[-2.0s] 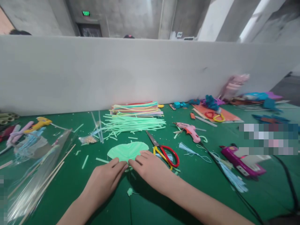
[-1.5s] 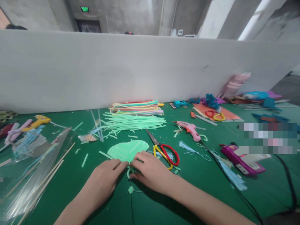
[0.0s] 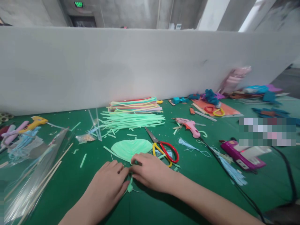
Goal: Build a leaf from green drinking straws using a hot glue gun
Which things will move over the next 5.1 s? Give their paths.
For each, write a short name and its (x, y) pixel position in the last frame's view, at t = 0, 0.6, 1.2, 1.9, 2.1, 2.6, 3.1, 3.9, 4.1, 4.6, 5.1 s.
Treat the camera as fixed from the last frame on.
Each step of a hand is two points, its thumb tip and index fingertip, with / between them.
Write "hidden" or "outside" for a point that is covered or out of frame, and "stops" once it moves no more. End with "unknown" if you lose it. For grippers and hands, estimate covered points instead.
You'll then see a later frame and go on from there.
green fuzzy straw: (131, 179) (129, 178) (127, 174) (127, 173) (127, 173) (129, 169) (129, 172) (132, 171) stops
green fuzzy straw: hidden hidden hidden hidden hidden hidden hidden hidden hidden (135, 127) (137, 90)
left hand: (128, 179)/(126, 180) (122, 172)/(120, 181) (125, 174)/(125, 175) (125, 171)/(121, 178) (125, 170)/(121, 178) (131, 170)/(129, 171) (129, 170)/(124, 175) (124, 160)/(123, 161) (129, 169)/(133, 157) (133, 167)/(136, 155) (129, 173)/(138, 158)
right hand: (133, 175)/(132, 172) (132, 173)/(131, 172) (131, 176)/(129, 172) (132, 172)/(132, 171) (135, 171)/(131, 170) (134, 168)/(136, 167) (138, 169)/(136, 169) (135, 133)/(135, 133) (133, 128)/(133, 124) (131, 126)/(131, 127) (137, 92)/(134, 90)

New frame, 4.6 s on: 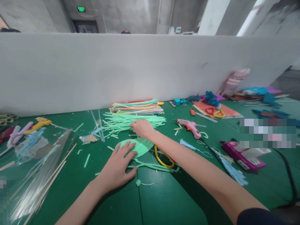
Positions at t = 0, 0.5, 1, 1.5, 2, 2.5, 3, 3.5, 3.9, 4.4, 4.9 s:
green fuzzy straw: (142, 165) (142, 165) (142, 165) (142, 165) (139, 164) (136, 162) (134, 161) stops
green fuzzy straw: (137, 128) (140, 92) (151, 136) (155, 147) (145, 157) (146, 163) (163, 157) (169, 151) (154, 162) (152, 163) (141, 168)
green fuzzy straw: hidden (129, 102) (129, 138) stops
left hand: (136, 167)/(139, 155) (132, 173)/(141, 158) (132, 167)/(140, 157) (132, 166)/(137, 151) (131, 164)/(135, 151) (123, 159)/(133, 153) (118, 156)/(121, 155) (112, 157)/(115, 158) (125, 168)/(127, 161) (121, 163)/(123, 162) (121, 166)/(119, 168)
right hand: (134, 127)/(133, 128) (141, 94)/(137, 93) (154, 155)/(155, 148) (155, 147)/(155, 144) (145, 158)/(148, 158) (145, 158)/(146, 158) (155, 166)/(163, 164) (157, 163)/(162, 169) (145, 166)/(149, 168) (154, 164)/(153, 162) (149, 168)/(151, 169)

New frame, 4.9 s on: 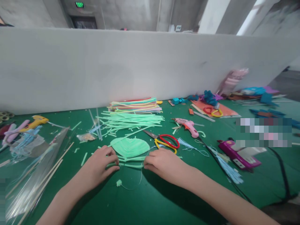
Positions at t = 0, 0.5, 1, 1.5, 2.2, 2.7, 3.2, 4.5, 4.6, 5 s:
green fuzzy straw: (138, 167) (132, 167) (129, 174) (123, 168) (123, 167) (119, 174) (118, 174) (121, 165) stops
left hand: (118, 164)/(117, 167) (106, 159)/(105, 164) (114, 163)/(114, 162) (119, 151)/(118, 152) (115, 149)/(114, 148) (119, 154)/(117, 153) (118, 153)/(118, 154) (117, 152)/(118, 152) (118, 152)/(119, 153) (119, 155)/(120, 157)
right hand: (146, 167)/(149, 167) (159, 165)/(152, 158) (137, 170)/(132, 173) (121, 146)/(116, 146) (122, 156)/(117, 158) (116, 169)/(113, 156) (113, 172)/(111, 166) (124, 149)/(128, 147) (124, 147)/(126, 150) (117, 158)/(116, 162)

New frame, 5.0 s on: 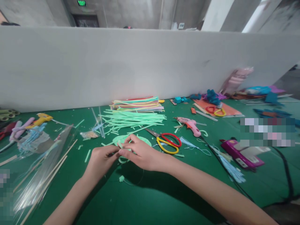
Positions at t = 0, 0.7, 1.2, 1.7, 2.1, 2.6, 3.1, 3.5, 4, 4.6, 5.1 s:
green fuzzy straw: (123, 161) (125, 169) (127, 165) (121, 162) (126, 165) (123, 166) (124, 160) (124, 161) (125, 163) (130, 164) (128, 165)
left hand: (122, 152)/(122, 154) (128, 155)/(131, 155) (127, 164)/(124, 166) (127, 162)/(126, 168) (124, 166)/(122, 167) (123, 165)/(119, 168) (117, 160)/(125, 157) (121, 161)/(122, 163) (116, 162)/(119, 165) (124, 159)/(126, 157) (121, 157)/(123, 162)
right hand: (120, 154)/(119, 158) (123, 146)/(129, 157) (139, 151)/(139, 153) (134, 162)/(136, 163) (132, 166)/(135, 165) (127, 166)/(129, 166) (126, 163)/(127, 163) (126, 163)/(129, 164) (134, 163)/(136, 166) (132, 160)/(133, 157) (137, 159)/(134, 159)

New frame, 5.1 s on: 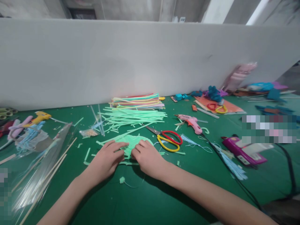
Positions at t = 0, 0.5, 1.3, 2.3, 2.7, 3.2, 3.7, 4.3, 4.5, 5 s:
green leaf on a wire stem: (132, 144) (131, 142) (129, 144) (134, 149) (146, 128) (133, 145) (134, 146) (140, 137) (139, 135) (105, 137)
green fuzzy straw: (128, 133) (128, 133) (128, 133) (166, 124) (187, 119) (192, 146) stops
left hand: (121, 156)/(123, 160) (124, 161)/(130, 148) (117, 157)/(122, 158) (100, 139)/(102, 139) (94, 137)/(94, 133) (118, 134)/(119, 134) (122, 133)/(123, 133) (115, 137)/(96, 134) (123, 140)/(112, 137) (98, 130)/(96, 126)
right hand: (138, 157)/(135, 157) (127, 164)/(128, 155) (135, 158)/(137, 158) (129, 144)/(135, 143) (147, 129)/(146, 120) (131, 148)/(130, 140) (131, 149)/(129, 138) (139, 136)/(139, 131) (139, 136)/(139, 131) (132, 160)/(135, 165)

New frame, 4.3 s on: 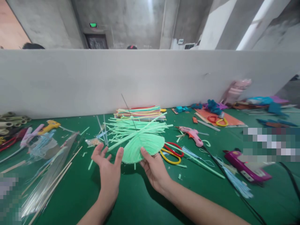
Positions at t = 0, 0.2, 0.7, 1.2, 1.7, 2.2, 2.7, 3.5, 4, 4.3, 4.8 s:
green leaf on a wire stem: (142, 147) (142, 146) (110, 146) (110, 161) (110, 151) (112, 152) (112, 151) (111, 150) (108, 147) (110, 146) (113, 147)
left hand: (119, 146)/(102, 143) (127, 150)/(116, 146) (105, 140)/(103, 135) (111, 142)/(103, 133) (118, 146)/(117, 141) (123, 150)/(119, 142) (124, 150)/(120, 141) (123, 150)/(119, 143) (121, 146)/(117, 139) (121, 147)/(120, 143) (121, 152)/(121, 151)
right hand: (142, 147)/(141, 141) (142, 146)/(142, 141) (135, 169)/(137, 174) (126, 147)/(123, 152) (126, 144)/(128, 148) (128, 145)/(129, 148) (123, 137)/(124, 141) (121, 135)/(123, 130) (130, 123)/(120, 132) (124, 131)/(122, 123) (133, 139)/(130, 134)

